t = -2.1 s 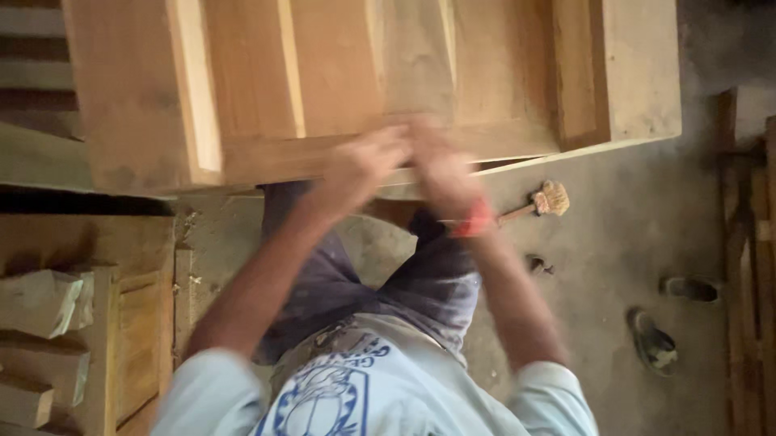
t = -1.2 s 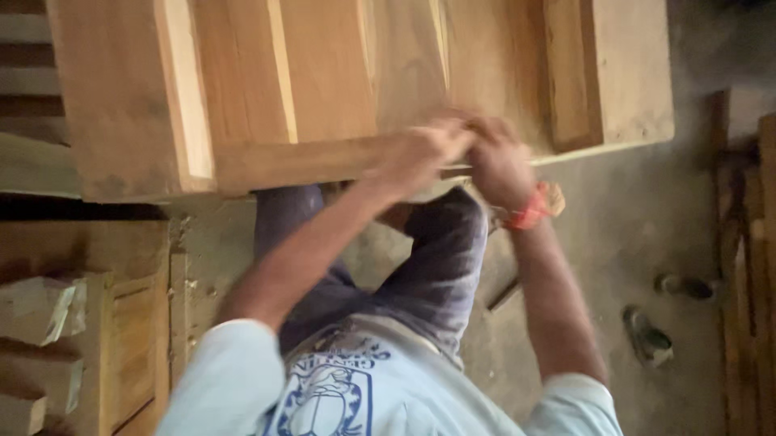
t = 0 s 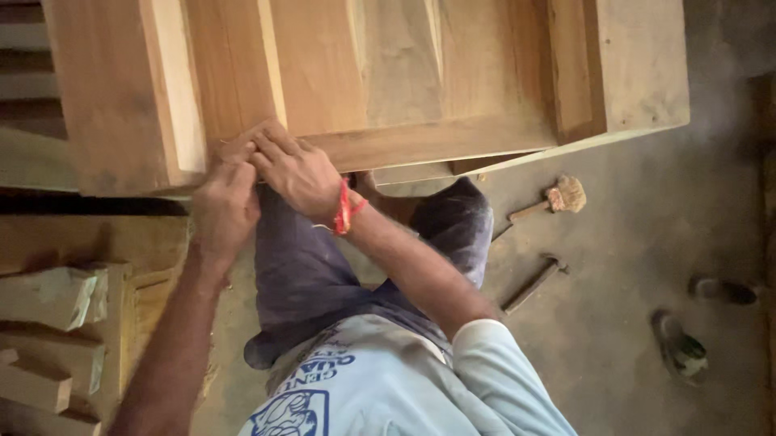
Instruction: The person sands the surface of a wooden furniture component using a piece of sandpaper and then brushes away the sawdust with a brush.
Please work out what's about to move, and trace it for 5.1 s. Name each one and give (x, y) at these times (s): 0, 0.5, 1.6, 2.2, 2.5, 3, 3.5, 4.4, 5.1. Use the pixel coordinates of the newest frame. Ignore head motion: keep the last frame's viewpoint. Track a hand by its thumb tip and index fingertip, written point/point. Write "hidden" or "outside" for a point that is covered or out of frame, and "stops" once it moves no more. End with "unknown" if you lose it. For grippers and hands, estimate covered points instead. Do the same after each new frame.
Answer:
pinkish-brown piece of sandpaper: (249, 143) (525, 105) (469, 114) (407, 113) (495, 113) (265, 145) (445, 116) (489, 123) (433, 110)
left hand: (249, 178)/(254, 161) (523, 126)/(540, 111) (472, 137)/(487, 130) (420, 148)/(428, 134) (503, 136)/(511, 127) (278, 178)/(276, 155) (471, 143)/(473, 136) (496, 151)/(505, 128) (440, 155)/(450, 140)
right hand: (272, 172)/(257, 148) (530, 129)/(531, 116) (473, 139)/(469, 121) (427, 146)/(425, 116) (504, 135)/(498, 121) (298, 172)/(283, 148) (445, 142)/(440, 136) (495, 146)/(485, 130) (450, 153)/(440, 136)

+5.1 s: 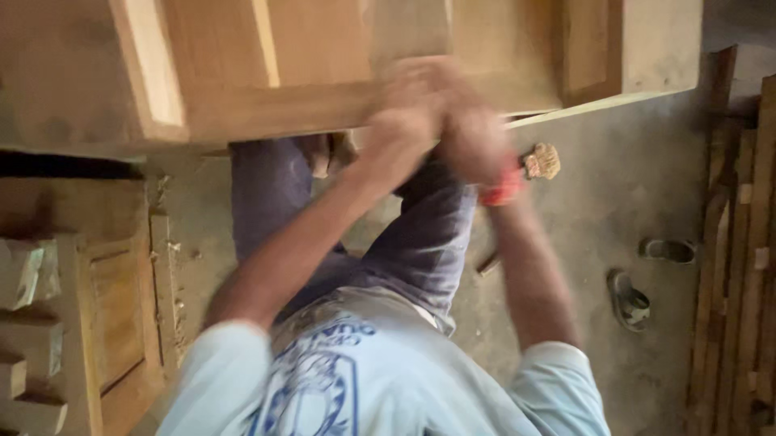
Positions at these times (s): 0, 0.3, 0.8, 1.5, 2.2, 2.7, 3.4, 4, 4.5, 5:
pinkish-brown piece of sandpaper: (420, 73) (466, 81) (265, 99) (250, 91) (505, 82) (217, 103) (380, 81) (450, 75) (240, 85) (469, 70)
left hand: (425, 122)/(435, 106) (468, 120)/(471, 99) (279, 148)/(271, 125) (273, 138)/(264, 119) (504, 114)/(507, 100) (236, 153)/(231, 115) (380, 118)/(385, 114) (452, 118)/(454, 111) (260, 138)/(260, 121) (468, 109)/(468, 101)
right hand: (438, 118)/(428, 100) (472, 105)/(466, 87) (301, 152)/(279, 115) (286, 127)/(263, 85) (510, 117)/(505, 91) (256, 135)/(226, 94) (395, 119)/(383, 76) (468, 118)/(459, 96) (273, 134)/(256, 87) (481, 103)/(474, 88)

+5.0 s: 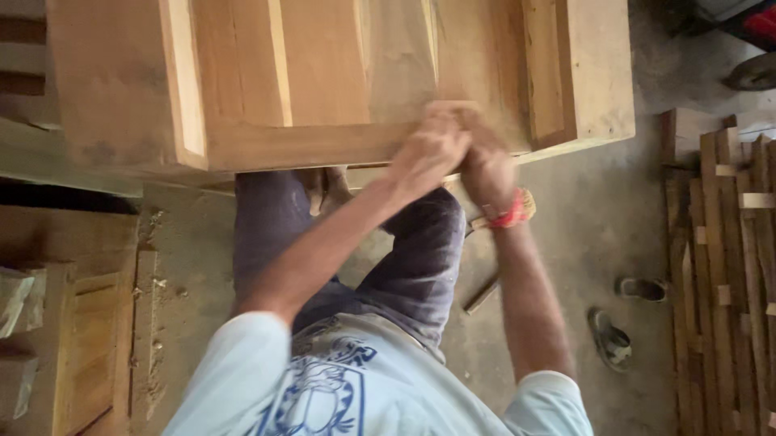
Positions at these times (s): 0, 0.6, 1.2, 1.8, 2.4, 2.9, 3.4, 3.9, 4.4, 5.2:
pinkish-brown piece of sandpaper: (451, 114) (233, 117) (464, 114) (290, 117) (287, 117) (431, 120) (260, 123) (422, 117) (295, 121) (462, 112)
left hand: (450, 146)/(450, 140) (244, 167)/(244, 142) (463, 145)/(467, 128) (307, 163)/(312, 148) (303, 172)/(304, 163) (441, 158)/(439, 152) (271, 171)/(275, 160) (430, 152)/(430, 145) (304, 169)/(310, 146) (457, 140)/(466, 125)
right hand: (461, 141)/(455, 128) (259, 147)/(241, 113) (471, 149)/(466, 126) (327, 158)/(309, 122) (318, 174)/(309, 121) (453, 154)/(442, 130) (296, 173)/(277, 128) (446, 153)/(435, 126) (315, 164)/(305, 129) (474, 140)/(467, 108)

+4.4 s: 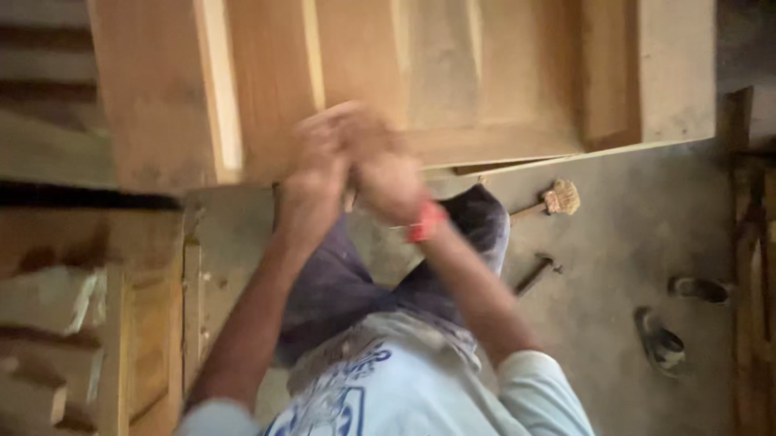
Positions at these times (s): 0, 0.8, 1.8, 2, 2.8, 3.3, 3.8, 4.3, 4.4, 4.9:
pinkish-brown piece of sandpaper: (330, 122) (506, 116) (512, 118) (313, 130) (528, 118) (317, 121) (539, 115) (313, 126) (404, 115) (495, 127)
left hand: (336, 172)/(343, 148) (498, 145)/(509, 130) (509, 146)/(519, 126) (326, 173)/(328, 167) (520, 145)/(534, 126) (320, 168)/(326, 153) (537, 145)/(541, 136) (329, 170)/(330, 158) (406, 168)/(416, 157) (477, 156)/(480, 156)
right hand: (348, 167)/(339, 132) (517, 147)/(511, 113) (516, 151)/(512, 131) (342, 167)/(333, 143) (521, 153)/(528, 141) (348, 174)/(335, 130) (541, 150)/(538, 133) (341, 165)/(329, 134) (404, 187)/(425, 125) (496, 157)/(490, 132)

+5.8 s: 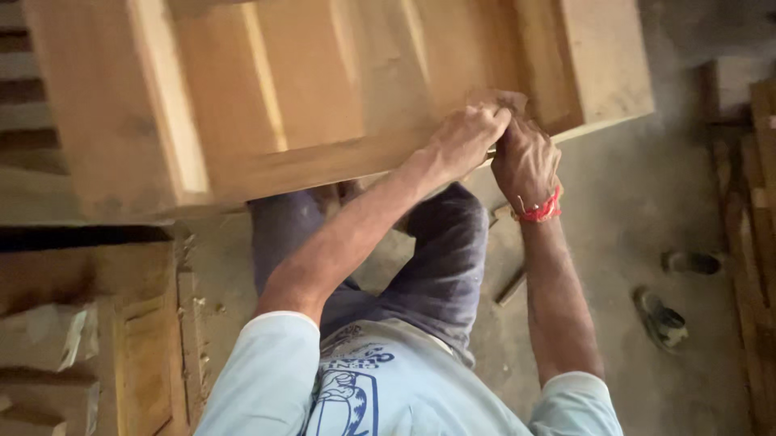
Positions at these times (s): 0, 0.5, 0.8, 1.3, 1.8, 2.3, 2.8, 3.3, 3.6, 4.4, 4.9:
pinkish-brown piece of sandpaper: (500, 105) (242, 157) (493, 111) (244, 149) (471, 104) (293, 139) (434, 115) (315, 131) (240, 139) (260, 138) (431, 125)
left hand: (489, 132)/(495, 123) (247, 192)/(250, 168) (485, 141)/(493, 133) (259, 185)/(256, 167) (469, 141)/(472, 140) (299, 186)/(301, 166) (453, 141)/(451, 146) (322, 183)/(324, 176) (263, 186)/(250, 159) (276, 183)/(270, 163) (416, 147)/(410, 134)
right hand: (498, 136)/(497, 127) (271, 192)/(257, 163) (491, 143)/(490, 137) (274, 184)/(261, 155) (475, 134)/(471, 112) (312, 183)/(306, 149) (445, 149)/(444, 120) (331, 171)/(326, 131) (273, 176)/(257, 150) (289, 181)/(273, 151) (440, 162)/(437, 143)

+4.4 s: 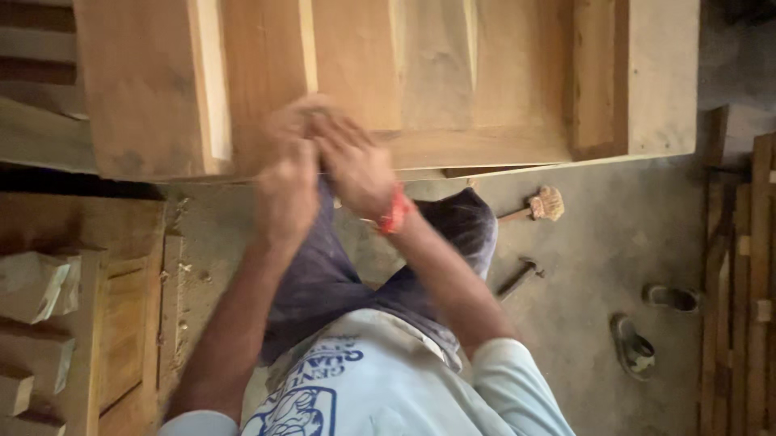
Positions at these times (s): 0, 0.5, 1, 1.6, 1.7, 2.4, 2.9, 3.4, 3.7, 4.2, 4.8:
pinkish-brown piece of sandpaper: (299, 117) (472, 135) (283, 123) (307, 163) (327, 186) (466, 216) (590, 174) (701, 136) (662, 137) (686, 134) (719, 125)
wooden-handled brush with pale bristles: (533, 208) (533, 208) (533, 208) (533, 208) (533, 208) (533, 208) (533, 208) (533, 208) (533, 208) (540, 217) (524, 232)
left hand: (305, 166)/(303, 144) (452, 154)/(448, 140) (294, 165)/(292, 150) (307, 211)/(306, 194) (317, 224)/(320, 213) (437, 232)/(443, 227) (668, 121)/(647, 126) (685, 125)/(692, 124) (662, 114)/(669, 119) (684, 115)/(690, 118) (687, 127)/(708, 112)
right hand: (321, 167)/(311, 133) (476, 174)/(477, 155) (317, 170)/(306, 142) (336, 207)/(320, 178) (361, 230)/(352, 201) (463, 265)/(473, 248) (460, 298)/(461, 293) (468, 244)/(477, 241) (475, 228)/(490, 224) (496, 231)/(501, 227) (514, 268)/(510, 260)

